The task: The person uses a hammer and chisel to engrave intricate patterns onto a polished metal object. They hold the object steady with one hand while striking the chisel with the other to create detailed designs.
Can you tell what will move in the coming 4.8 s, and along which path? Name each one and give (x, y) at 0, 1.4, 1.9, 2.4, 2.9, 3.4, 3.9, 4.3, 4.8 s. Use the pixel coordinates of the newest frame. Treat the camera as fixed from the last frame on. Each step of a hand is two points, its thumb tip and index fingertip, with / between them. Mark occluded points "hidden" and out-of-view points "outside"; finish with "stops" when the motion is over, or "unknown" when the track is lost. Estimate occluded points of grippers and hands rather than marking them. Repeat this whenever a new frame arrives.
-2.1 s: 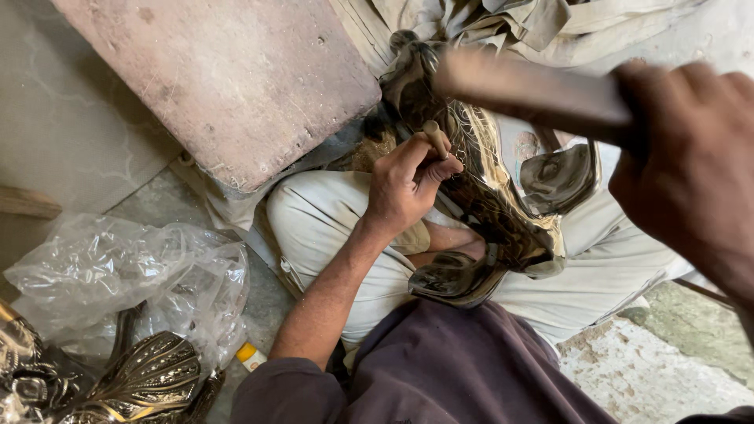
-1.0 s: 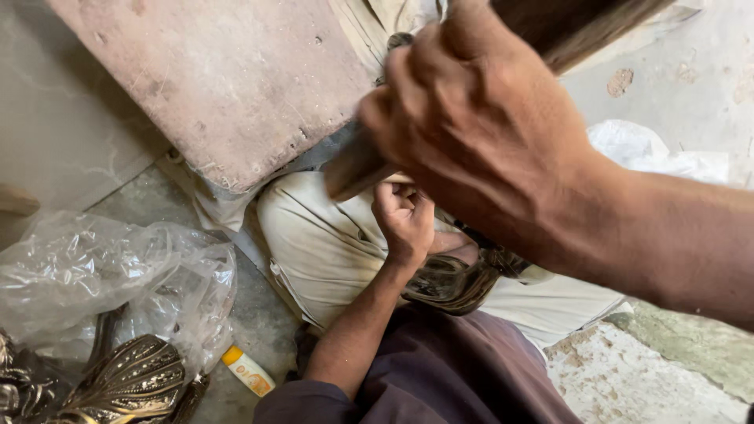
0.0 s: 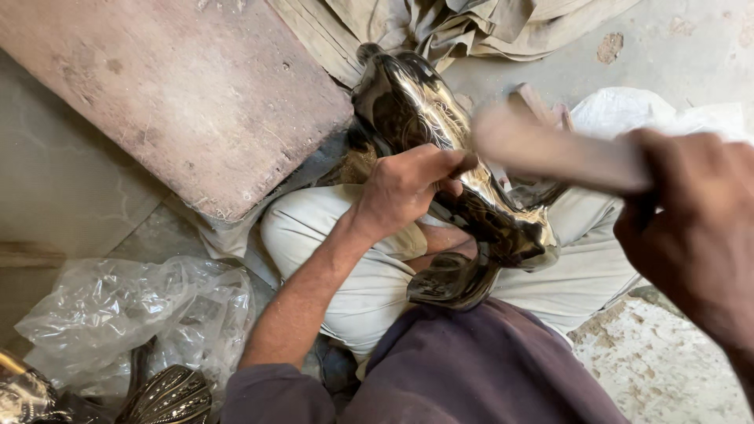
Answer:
wooden mallet stick: (601, 163) (610, 202) (647, 162) (612, 168) (662, 116) (444, 10) outside outside (583, 65)
small wooden-handled chisel: (459, 166) (482, 171) (383, 153) (351, 174) (353, 108) (363, 113) (378, 92) (420, 61) (465, 84)
left hand: (457, 175)/(466, 163) (462, 172)/(481, 164) (408, 170)/(394, 162) (373, 181)/(359, 174) (386, 103)/(361, 98) (388, 107)/(368, 108) (401, 105)/(390, 104) (437, 94)/(425, 60) (433, 88)/(457, 74)
right hand: (650, 188)/(644, 146) (641, 204)/(643, 192) (622, 220)/(655, 192) (581, 221)/(609, 188) (602, 178)/(642, 142) outside outside outside (593, 81)/(605, 47)

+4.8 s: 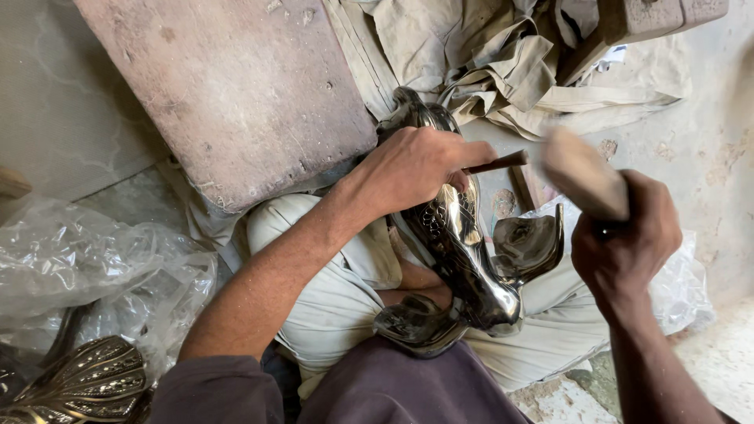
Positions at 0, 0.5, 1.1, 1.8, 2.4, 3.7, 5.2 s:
wooden mallet stick: (595, 186) (575, 185) (606, 157) (525, 102) (567, 134) (607, 130) (586, 180)
small wooden-handled chisel: (492, 165) (455, 130) (475, 154) (416, 145) (389, 182) (459, 147) (408, 142)
left hand: (462, 157)/(489, 153) (461, 157)/(464, 141) (461, 159)/(471, 147) (427, 164)/(417, 149) (416, 178)/(399, 182) (457, 178)/(447, 160) (426, 168)/(413, 148)
right hand: (599, 201)/(618, 180) (596, 206)/(598, 189) (619, 160)/(626, 147) (572, 94)/(565, 62) (573, 135)/(557, 112) (634, 145)/(638, 113) (591, 206)/(599, 185)

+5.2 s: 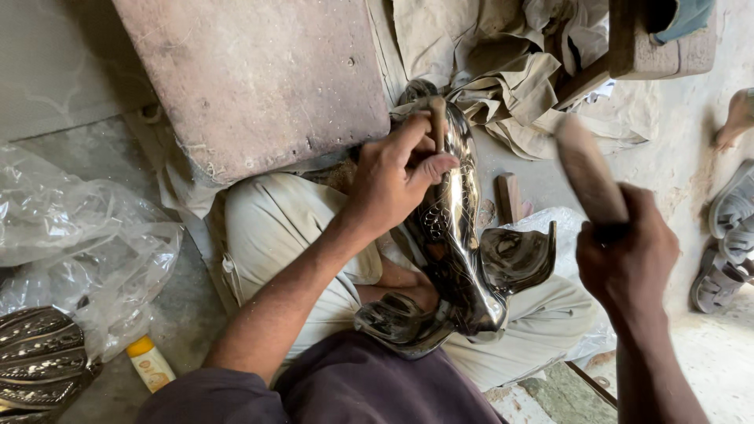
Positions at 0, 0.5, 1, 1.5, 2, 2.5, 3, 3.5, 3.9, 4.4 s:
wooden mallet stick: (601, 194) (583, 112) (545, 109) (599, 207) (627, 235) (672, 158) (590, 105) (606, 176) (680, 181) (613, 247)
small wooden-handled chisel: (439, 130) (447, 138) (419, 157) (484, 158) (507, 197) (484, 152) (437, 146) (479, 142) (511, 156) (512, 203)
left hand: (455, 160)/(443, 136) (459, 163)/(450, 139) (443, 174)/(431, 167) (479, 168)/(499, 146) (477, 177)/(516, 178) (480, 173)/(491, 150) (454, 167)/(440, 153) (482, 168)/(482, 139) (491, 182)/(513, 152) (482, 187)/(510, 186)
right hand: (601, 221)/(613, 201) (632, 126)/(632, 101) (601, 117)/(596, 86) (601, 196)/(593, 176) (619, 218)/(656, 208) (637, 189)/(662, 170) (598, 74)/(596, 63) (618, 173)/(608, 167) (647, 211)/(672, 196) (625, 239)/(635, 231)

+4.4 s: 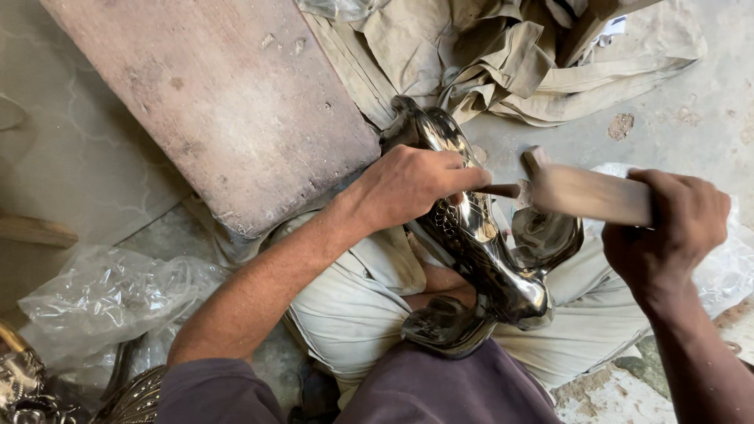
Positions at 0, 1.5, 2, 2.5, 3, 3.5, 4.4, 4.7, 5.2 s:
wooden mallet stick: (619, 200) (542, 78) (432, 109) (473, 107) (435, 137) (580, 93) (635, 300) (637, 299) (649, 284)
small wooden-handled chisel: (492, 190) (417, 149) (385, 180) (376, 192) (390, 200) (440, 169) (293, 282) (316, 298) (336, 245)
left hand: (460, 183)/(484, 174) (431, 172)/(415, 151) (406, 183)/(396, 185) (401, 190)/(390, 197) (407, 195)/(396, 197) (441, 184)/(439, 167) (317, 288)/(309, 278) (332, 305)/(321, 294) (360, 259)/(350, 252)
right hand: (630, 189)/(633, 178) (575, 105)/(563, 74) (468, 90)/(447, 71) (452, 109)/(480, 87) (441, 112)/(435, 97) (618, 144)/(617, 95) (610, 288)/(619, 284) (617, 292)/(619, 289) (617, 274)/(625, 275)

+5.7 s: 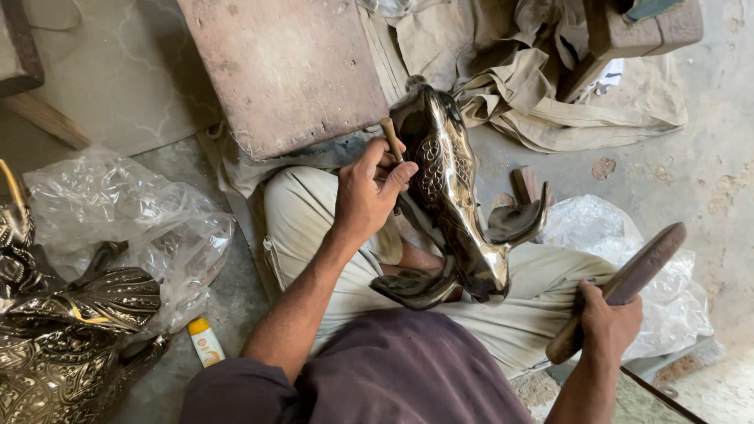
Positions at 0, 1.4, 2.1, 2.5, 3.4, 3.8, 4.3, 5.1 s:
wooden mallet stick: (616, 294) (523, 39) (571, 142) (586, 118) (586, 229) (574, 173) (564, 126) (472, 40)
small wooden-handled chisel: (395, 145) (433, 107) (457, 106) (464, 119) (452, 145) (453, 126) (447, 122) (403, 120)
left hand: (416, 163)/(403, 151) (446, 125)/(436, 111) (462, 132)/(457, 107) (462, 140)/(470, 109) (451, 147)/(462, 140) (453, 146)/(463, 119) (444, 133)/(458, 114) (425, 128)/(414, 132)
right hand: (586, 282)/(608, 292) (558, 51)/(558, 23) (592, 163)/(591, 129) (607, 145)/(614, 106) (600, 231)/(596, 206) (568, 163)/(564, 139) (591, 132)/(589, 111) (498, 28)/outside

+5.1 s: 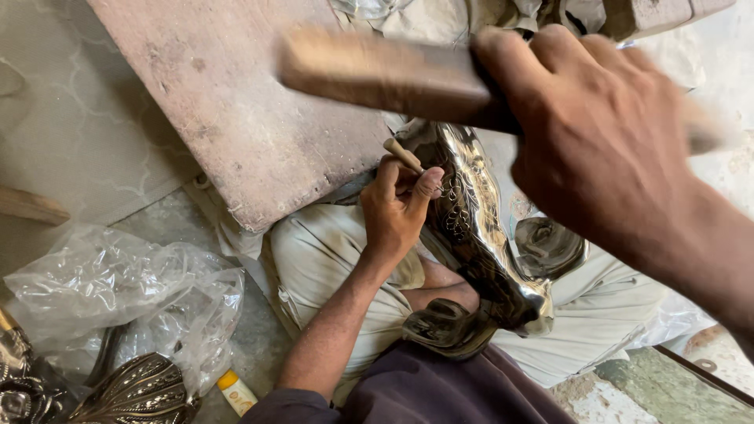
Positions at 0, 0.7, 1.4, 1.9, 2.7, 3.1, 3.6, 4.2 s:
wooden mallet stick: (495, 92) (570, 84) (610, 175) (644, 157) (609, 193) (606, 186) (591, 180) (676, 90)
small wooden-handled chisel: (410, 161) (421, 162) (478, 168) (478, 173) (471, 186) (471, 182) (454, 184) (458, 162)
left hand: (438, 171)/(424, 170) (448, 178)/(432, 173) (480, 183)/(489, 157) (474, 195)/(486, 162) (472, 203)/(480, 172) (469, 202)/(472, 176) (462, 197)/(465, 175) (463, 183)/(464, 156)
right hand: (528, 78)/(496, 37) (581, 87)/(564, 59) (646, 195)/(636, 154) (627, 206)/(661, 157) (644, 204)/(641, 169) (634, 204)/(631, 156) (626, 196)/(619, 152) (634, 166)/(635, 144)

